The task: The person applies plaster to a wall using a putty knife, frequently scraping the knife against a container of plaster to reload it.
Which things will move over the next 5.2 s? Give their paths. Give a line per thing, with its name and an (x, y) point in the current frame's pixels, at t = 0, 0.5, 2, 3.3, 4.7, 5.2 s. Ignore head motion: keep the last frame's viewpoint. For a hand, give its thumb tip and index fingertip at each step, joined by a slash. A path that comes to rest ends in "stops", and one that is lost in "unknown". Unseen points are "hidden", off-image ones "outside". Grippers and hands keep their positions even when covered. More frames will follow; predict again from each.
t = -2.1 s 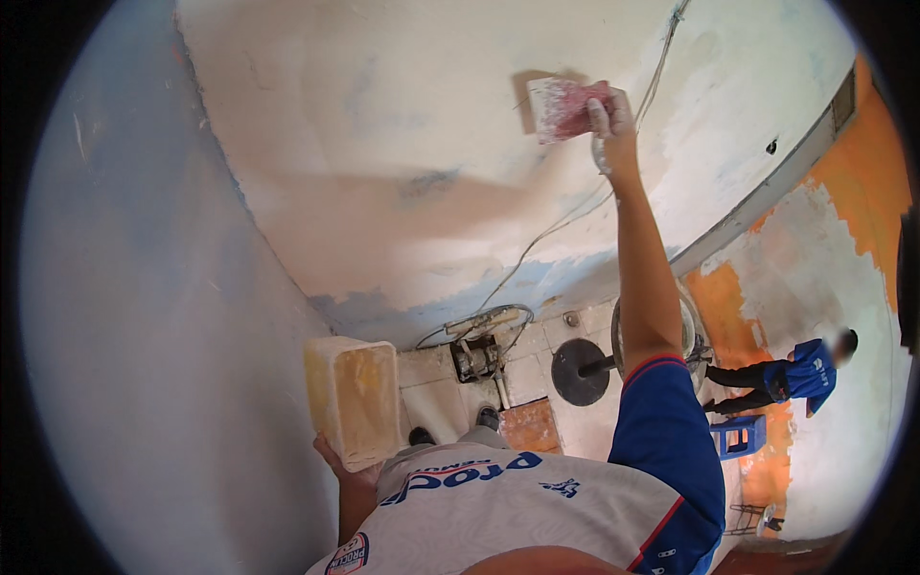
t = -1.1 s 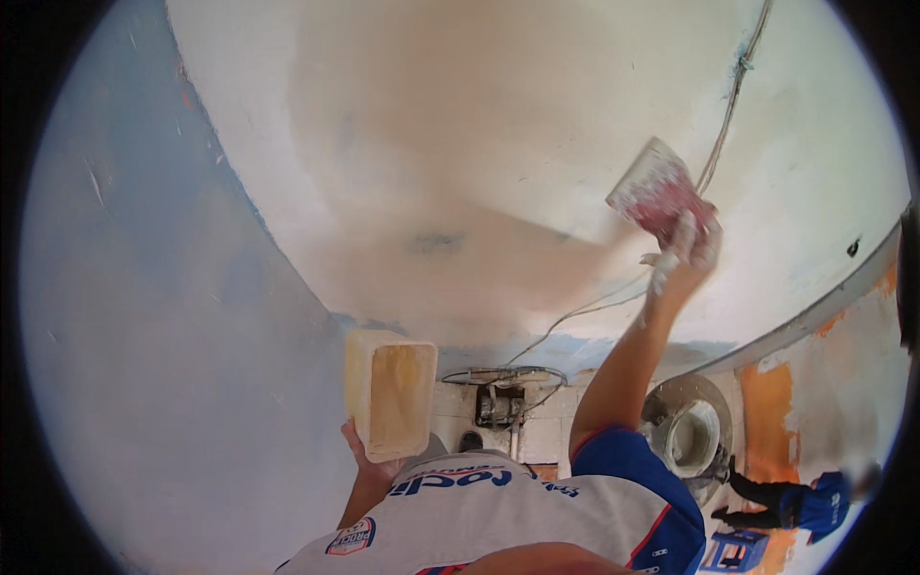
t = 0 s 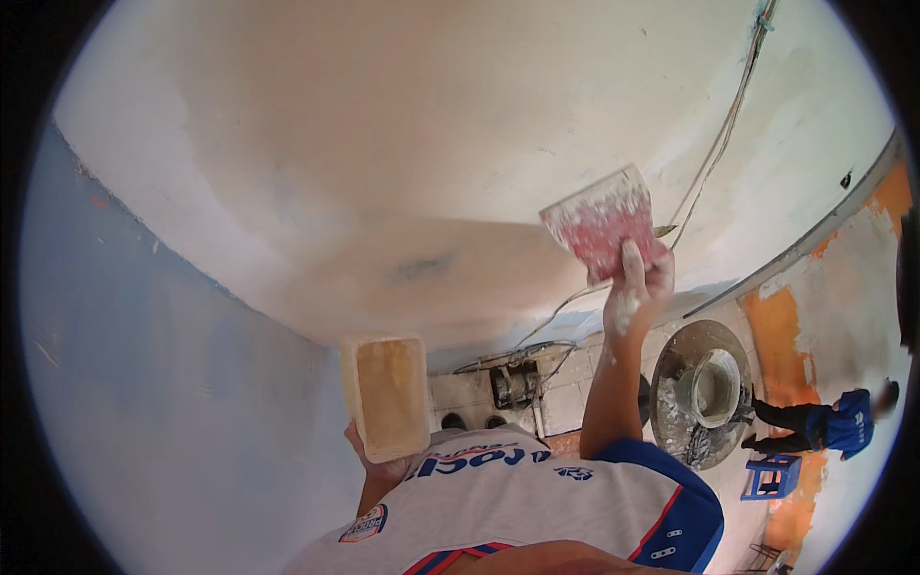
red putty knife: (604, 223) (554, 214) (587, 171) (641, 236) (659, 375) (680, 366)
yellow plastic plaster tub: (385, 395) (383, 388) (401, 381) (400, 394) (591, 360) (594, 364)
left hand: (349, 420)/(379, 398) (387, 414)/(384, 393) (390, 400)/(394, 379) (426, 423)/(420, 405) (547, 408)/(571, 370) (550, 408)/(571, 373)
right hand: (614, 240)/(629, 241) (602, 231)/(610, 226) (632, 211)/(643, 204) (670, 245)/(675, 242) (680, 388)/(679, 392) (696, 379)/(696, 380)

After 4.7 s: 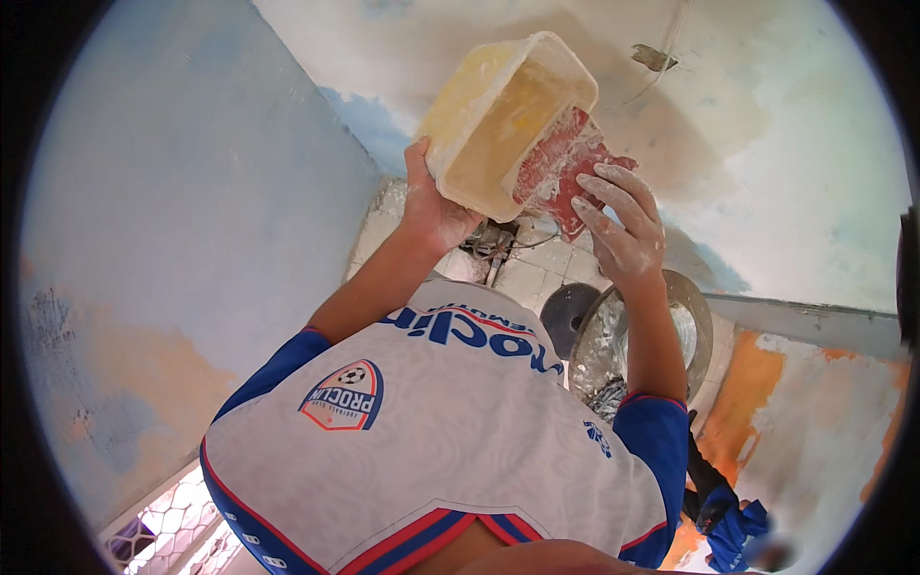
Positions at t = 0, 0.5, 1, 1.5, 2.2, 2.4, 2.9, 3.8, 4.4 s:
red putty knife: (566, 170) (615, 216) (663, 175) (632, 170) (662, 225) (679, 211) (565, 206) (535, 141) (479, 70)
yellow plastic plaster tub: (503, 125) (511, 143) (526, 134) (525, 138) (503, 157) (500, 156) (475, 116) (412, 95) (346, 72)
left hand: (424, 136)/(481, 130) (434, 151)/(484, 142) (455, 140)/(501, 131) (456, 149)/(504, 137) (420, 174)/(474, 152) (417, 175)/(467, 154) (404, 147)/(448, 135) (353, 137)/(398, 124) (295, 124)/(343, 102)
right hand: (593, 217)/(583, 207) (629, 253)/(626, 246) (675, 219)/(676, 215) (667, 182)/(671, 171) (681, 245)/(684, 236) (693, 245)/(701, 235) (569, 261)/(563, 242) (547, 213)/(539, 173) (497, 133)/(477, 93)

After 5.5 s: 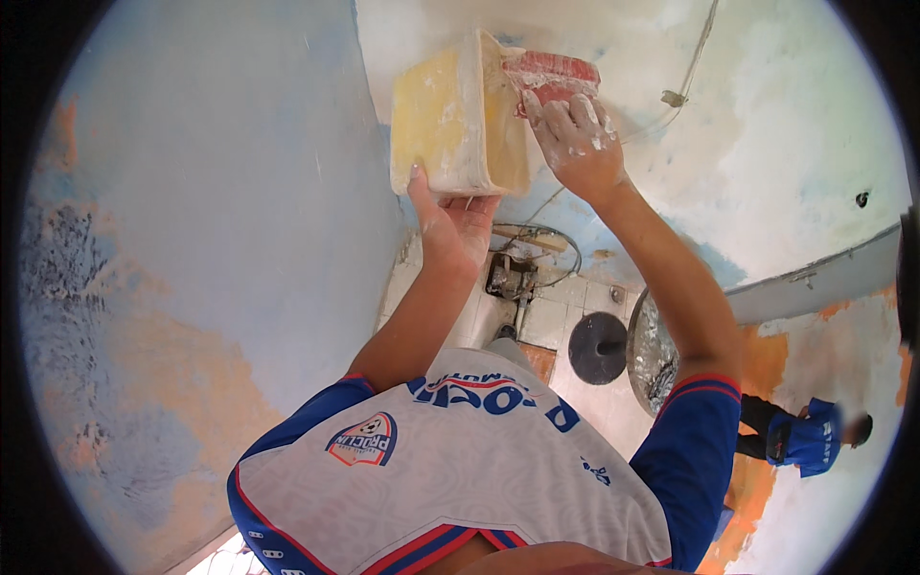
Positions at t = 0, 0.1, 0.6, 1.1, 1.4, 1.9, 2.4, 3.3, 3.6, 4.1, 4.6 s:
red putty knife: (549, 81) (554, 74) (604, 29) outside (472, 37) (454, 38) (471, 21) (450, 49) (442, 58) (448, 32) (467, 45)
yellow plastic plaster tub: (459, 118) (457, 122) (451, 172) (405, 190) (388, 161) (365, 158) (351, 164) (359, 166) (362, 172) stops
left hand: (413, 165)/(452, 153) (414, 165)/(453, 155) (405, 205)/(436, 184) (365, 222)/(392, 201) (343, 187)/(370, 172) (323, 179)/(351, 167) (312, 185)/(339, 174) (316, 184)/(346, 173) (318, 189)/(348, 179) stops
right hand: (549, 125)/(527, 92) (557, 123)/(535, 90) (630, 48)/(626, 32) outside (482, 32)/(479, 17) (469, 38)/(452, 25) (480, 27)/(464, 14) (457, 53)/(439, 47) (457, 54)/(437, 46) (453, 39)/(436, 26) (461, 52)/(445, 37)

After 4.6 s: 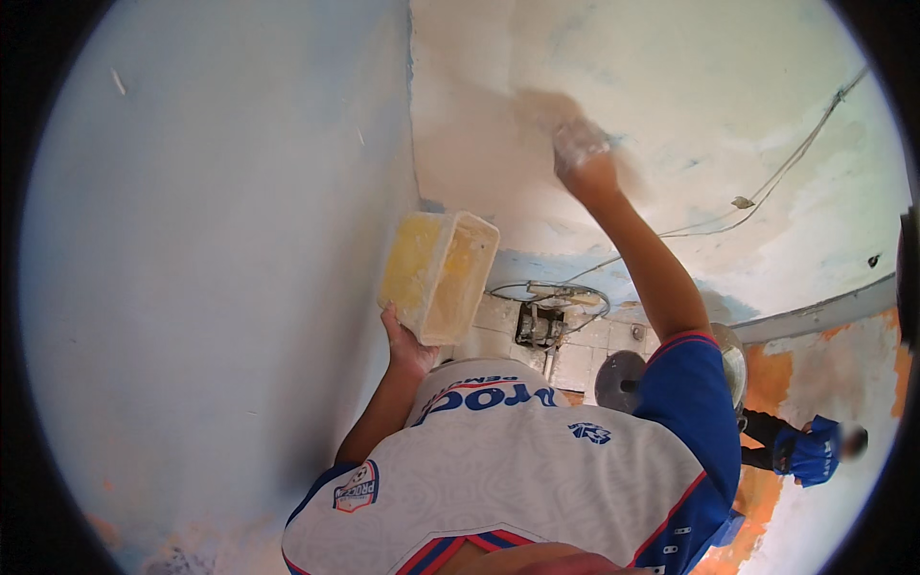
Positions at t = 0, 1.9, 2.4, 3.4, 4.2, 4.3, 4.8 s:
red putty knife: (572, 134) (580, 142) (561, 168) (563, 108) (567, 142) (575, 114) (599, 147)
right hand: (563, 140)/(545, 118) (585, 151)/(572, 136) (565, 169)/(547, 155) (558, 129)/(542, 107) (563, 152)/(551, 140) (581, 136)/(572, 123) (590, 152)/(587, 145)

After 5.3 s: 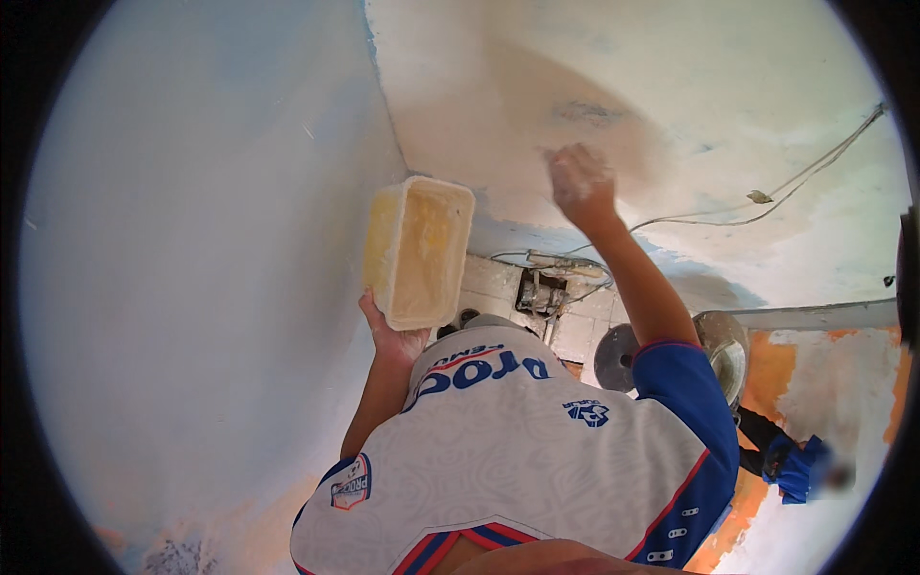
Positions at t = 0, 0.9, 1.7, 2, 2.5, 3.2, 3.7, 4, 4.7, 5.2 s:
red putty knife: (568, 161) (583, 176) (610, 156) (597, 135) (602, 156) (611, 201) (624, 198) (662, 190) (596, 268) (567, 403)
yellow plastic plaster tub: (418, 252) (422, 235) (425, 235) (428, 230) (433, 228) (438, 235) (443, 236) (445, 238) (447, 269) (517, 369)
left hand: (371, 282)/(403, 260) (377, 265)/(407, 243) (380, 266)/(410, 242) (380, 261)/(411, 239) (388, 259)/(419, 238) (390, 264)/(421, 243) (401, 261)/(430, 241) (396, 262)/(431, 243) (398, 302)/(434, 277) (449, 384)/(494, 366)
right hand: (560, 156)/(553, 148) (581, 166)/(575, 158) (600, 154)/(598, 148) (596, 143)/(591, 134) (604, 166)/(603, 159) (611, 194)/(611, 195) (620, 198)/(620, 196) (650, 179)/(650, 178) (618, 288)/(637, 295) (592, 410)/(610, 417)

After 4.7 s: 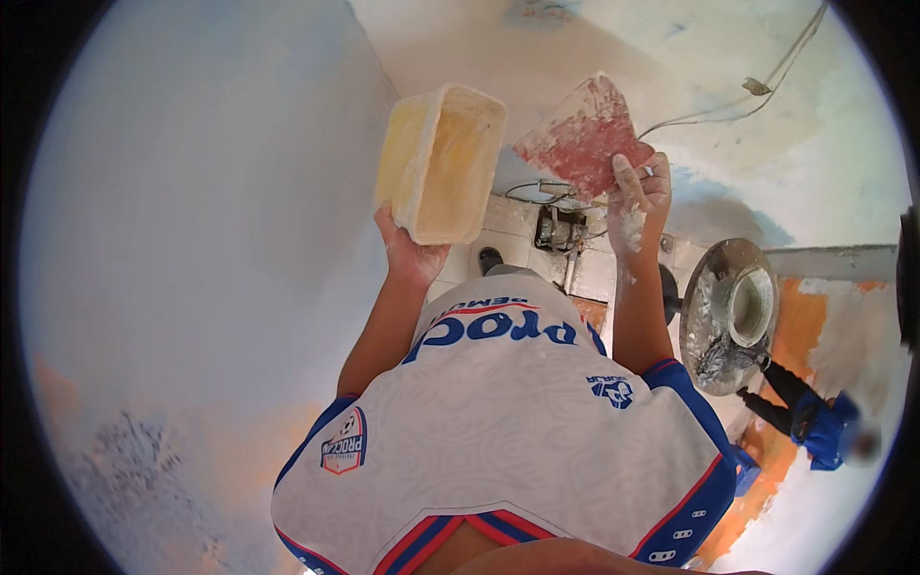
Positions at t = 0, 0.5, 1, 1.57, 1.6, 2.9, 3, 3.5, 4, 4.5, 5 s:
red putty knife: (584, 139) (572, 295) (688, 323) (729, 332) (731, 331) (722, 337) (725, 342) (716, 337) (700, 317) (711, 275) (706, 249)
yellow plastic plaster tub: (440, 162) (516, 258) (561, 261) (626, 265) (626, 261) (686, 278) (680, 277) (646, 268) (627, 263) (531, 327) (503, 353)
left hand: (391, 196)/(429, 173) (444, 275)/(492, 258) (491, 285)/(531, 262) (569, 301)/(597, 267) (570, 298)/(597, 265) (624, 316)/(658, 275) (614, 317)/(648, 275) (576, 288)/(618, 265) (561, 291)/(599, 268) (473, 377)/(507, 334) (459, 395)/(485, 359)
right hand: (611, 159)/(633, 166) (601, 304)/(622, 313) (705, 344)/(714, 344) (715, 365)/(716, 373) (718, 361)/(719, 370) (727, 366)/(728, 365) (726, 370)/(730, 372) (711, 368)/(719, 370) (702, 343)/(710, 346) (723, 288)/(731, 280) (719, 256)/(725, 247)

